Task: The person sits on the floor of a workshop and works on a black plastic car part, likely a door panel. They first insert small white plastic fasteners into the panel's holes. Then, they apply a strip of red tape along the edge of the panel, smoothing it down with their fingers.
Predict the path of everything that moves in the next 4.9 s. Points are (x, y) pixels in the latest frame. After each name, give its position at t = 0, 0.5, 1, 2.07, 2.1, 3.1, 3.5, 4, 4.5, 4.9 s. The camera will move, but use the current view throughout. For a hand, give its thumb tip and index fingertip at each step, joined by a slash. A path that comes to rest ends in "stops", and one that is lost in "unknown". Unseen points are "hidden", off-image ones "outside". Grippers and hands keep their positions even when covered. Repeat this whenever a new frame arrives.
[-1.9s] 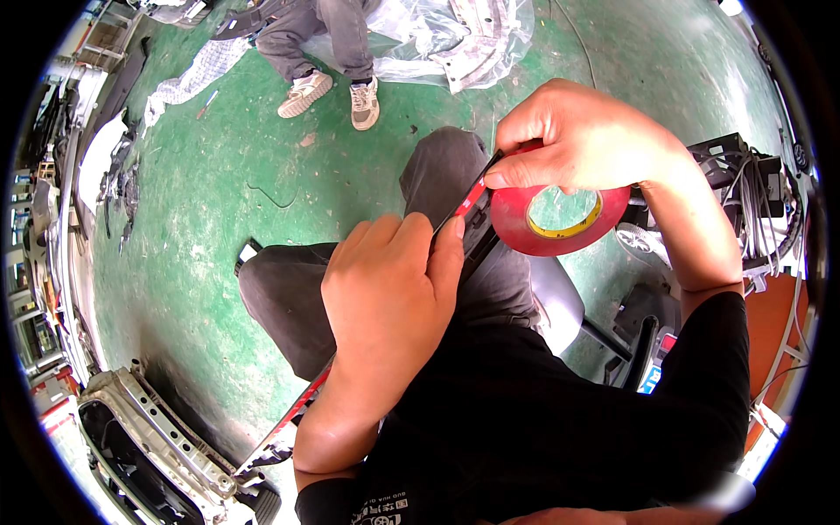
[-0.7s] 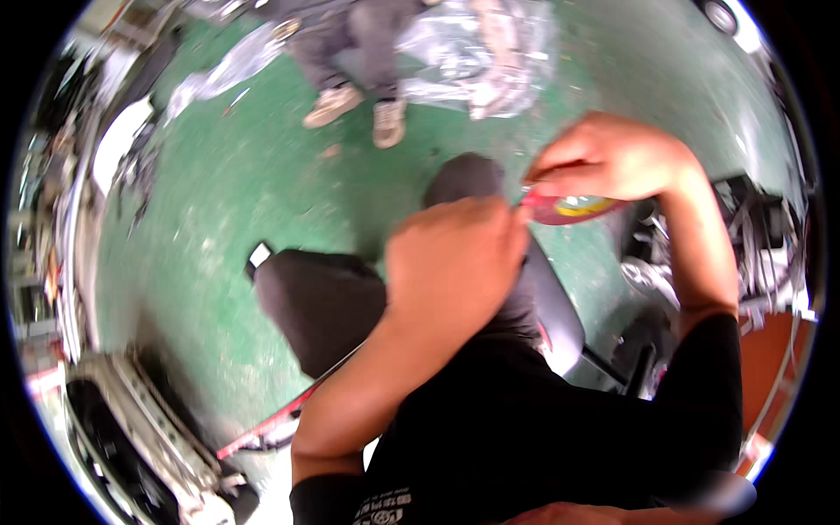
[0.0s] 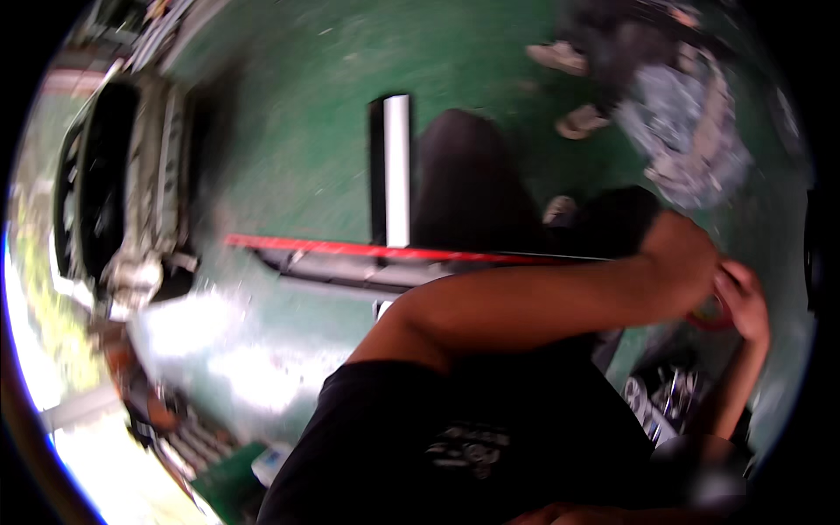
black plastic car door trim panel: (427, 272) (565, 254) (547, 240) (527, 244) stops
roll of red tape: (709, 308) (665, 260) (643, 241) (654, 236) (655, 232) (661, 205) (660, 201) stops
red and black utility knife: hidden hidden hidden hidden hidden (663, 293) (649, 250) (644, 252) (641, 263) (642, 267)
left hand: (685, 282)/(678, 278) (654, 203)/(613, 203) (632, 200)/(624, 210) (664, 201)/(657, 203) (663, 201)/(657, 202) (664, 194)/(657, 188) stops
right hand: (713, 276)/(706, 272) (663, 229)/(655, 220) (652, 168)/(642, 181) (696, 203)/(687, 196) (700, 218)/(692, 210) (656, 322)/(669, 298) (644, 279)/(660, 237) (638, 282)/(654, 237) (633, 292)/(651, 248) (632, 300)/(652, 255)

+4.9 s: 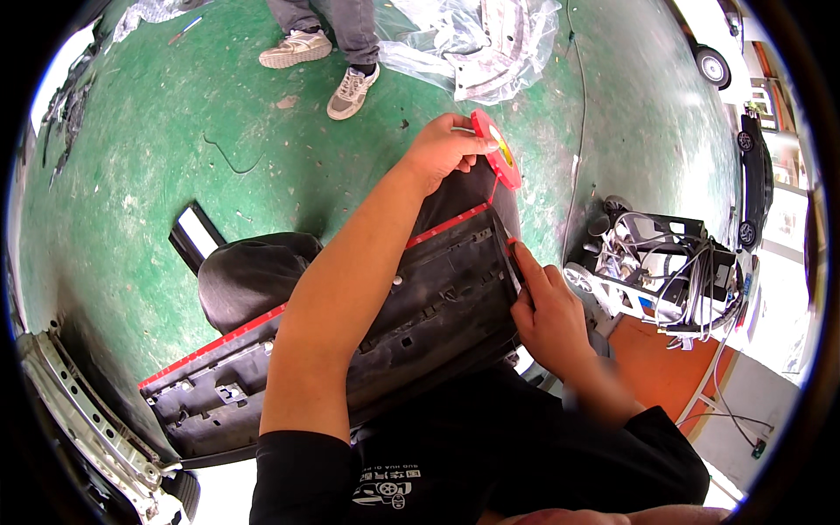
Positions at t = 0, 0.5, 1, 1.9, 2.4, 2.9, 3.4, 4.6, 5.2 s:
black plastic car door trim panel: (370, 344) (370, 344) (370, 344) (370, 344) (370, 344) (370, 344) (370, 344) (369, 332) (418, 389)
roll of red tape: (496, 148) (498, 151) (501, 149) (565, 160) (578, 178) (592, 156) (568, 173) (519, 336) (533, 360)
red and black utility knife: (514, 260) (521, 274) (529, 283) (595, 231) hidden hidden hidden hidden hidden
left hand: (496, 143)/(479, 132) (500, 147)/(483, 132) (500, 145)/(483, 131) (541, 165)/(537, 144) (477, 99)/(509, 135) (489, 114)/(515, 150) (536, 150)/(542, 160) (414, 262)/(396, 259) (406, 372)/(402, 366)
right hand: (522, 297)/(520, 241) (526, 308)/(527, 253) (533, 311)/(538, 261) (566, 241)/(593, 209) (572, 164)/(575, 145) (587, 152)/(595, 134) (562, 160)/(565, 139) (528, 341)/(532, 317) (545, 334)/(571, 311)

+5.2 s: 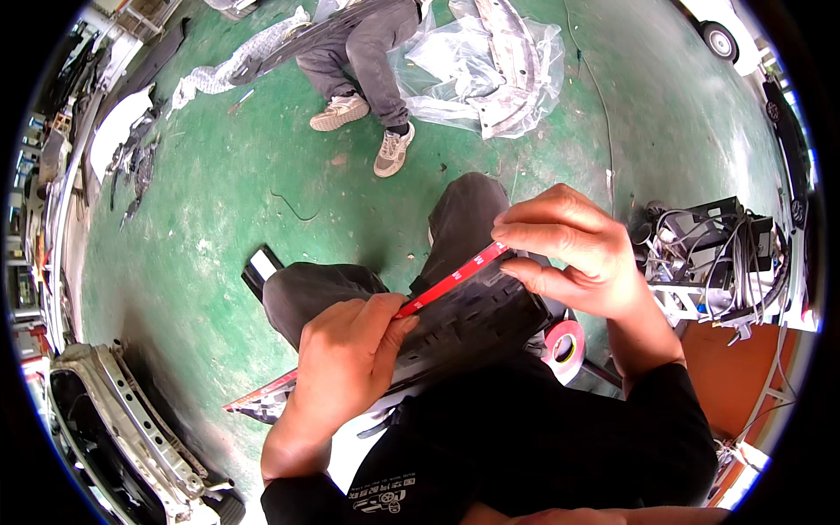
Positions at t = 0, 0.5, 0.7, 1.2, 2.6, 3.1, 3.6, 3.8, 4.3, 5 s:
black plastic car door trim panel: (420, 341) (416, 366) (414, 372) (413, 377) (439, 372) (450, 374) (460, 369) (460, 368) (451, 378) (431, 372)
left hand: (404, 318)/(398, 310) (418, 331)/(408, 318) (425, 333)/(410, 318) (430, 325)/(417, 312) (470, 299)/(415, 332) (495, 294)/(420, 329) (506, 290)/(424, 324) (512, 293)/(432, 320) (500, 341)/(469, 308) (428, 334)/(416, 339)
right hand: (507, 273)/(503, 235) (517, 265)/(513, 259) (520, 268)/(518, 263) (523, 280)/(524, 272) (524, 274)/(525, 263) (527, 275)/(530, 266) (531, 286)/(522, 244) (521, 296)/(512, 259) (529, 302)/(520, 263) (480, 294)/(495, 247)

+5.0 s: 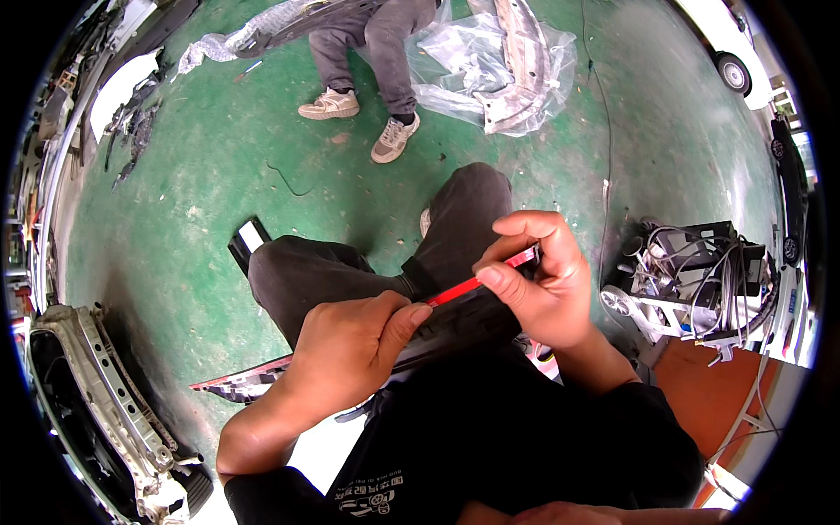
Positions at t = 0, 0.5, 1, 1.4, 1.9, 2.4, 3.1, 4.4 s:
black plastic car door trim panel: (420, 348) (347, 361) (288, 354) (333, 369) (343, 348) (377, 344) (358, 336) (350, 339)
left hand: (420, 310)/(406, 315) (456, 286)/(427, 296) (508, 230)/(481, 237) (416, 269)/(397, 269) (296, 336)/(290, 341) (414, 258)/(392, 267) (271, 347)/(266, 345) (320, 308)/(307, 316)
right hand: (477, 273)/(498, 226) (524, 230)/(490, 222) (526, 198)/(511, 217) (508, 195)/(493, 196) (484, 195)/(471, 217) (471, 197)/(465, 220) (470, 184)/(462, 213) (467, 196)/(465, 215)

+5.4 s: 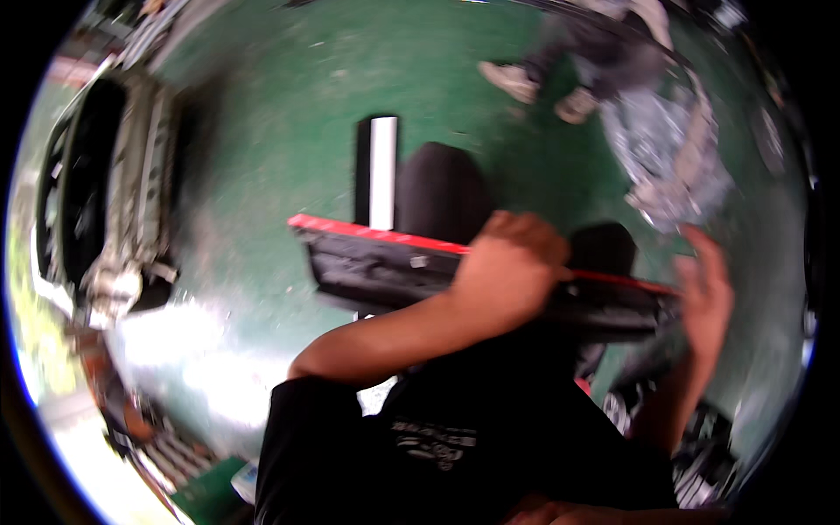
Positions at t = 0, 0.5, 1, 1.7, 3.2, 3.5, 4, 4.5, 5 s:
black plastic car door trim panel: (453, 282) (557, 337) (540, 356) (548, 347) (464, 302) (459, 284) (450, 283) (468, 291) (476, 304)
left hand: (557, 275)/(540, 262) (371, 389)/(409, 359) (345, 406)/(384, 391) (351, 413)/(393, 380) (335, 242)/(329, 235) (315, 226)/(315, 221) (301, 216)/(319, 217) (337, 225)/(324, 220) (505, 271)/(488, 261)
right hand: (681, 266)/(687, 238) (665, 349)/(676, 326) (667, 380)/(674, 343) (637, 392)/(647, 356) (586, 281)/(591, 272) (594, 278)/(595, 268) (597, 272)/(599, 264) (587, 273)/(591, 268) (585, 273)/(587, 266)

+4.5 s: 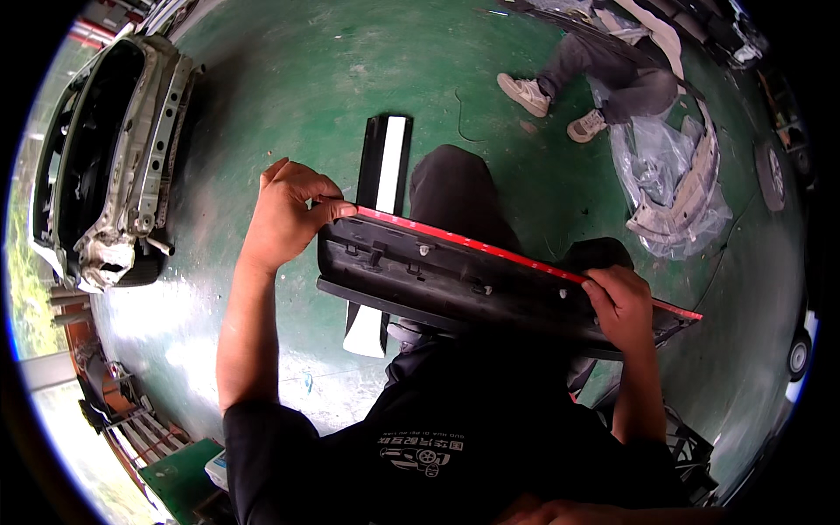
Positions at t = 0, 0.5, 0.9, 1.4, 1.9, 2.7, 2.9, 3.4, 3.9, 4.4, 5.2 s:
black plastic car door trim panel: (472, 289) (478, 303) (464, 293) (506, 292) (535, 308) (570, 299) (540, 295) (506, 284) (562, 270) (515, 248) (513, 247)
roll of red tape: hidden hidden hidden (562, 413) (562, 413) (562, 413) (562, 413) (562, 413) (562, 413) (553, 410) (533, 421)
left hand: (350, 210)/(337, 204) (509, 273)/(495, 262) (332, 205)/(326, 202) (432, 235)/(424, 199) (447, 261)/(445, 257) (432, 241)/(441, 234) (402, 225)/(392, 229) (275, 231)/(273, 233) (453, 229)/(457, 214) (457, 218)/(453, 209) (453, 222)/(453, 213)
right hand: (586, 285)/(590, 280) (584, 284)/(586, 277) (582, 283)/(586, 275) (560, 285)/(571, 274) (534, 281)/(545, 277) (685, 272)/(684, 261) (677, 266)/(672, 259) (673, 250)/(670, 241) (674, 224)/(680, 205) (551, 396)/(560, 401) (531, 396)/(531, 409)

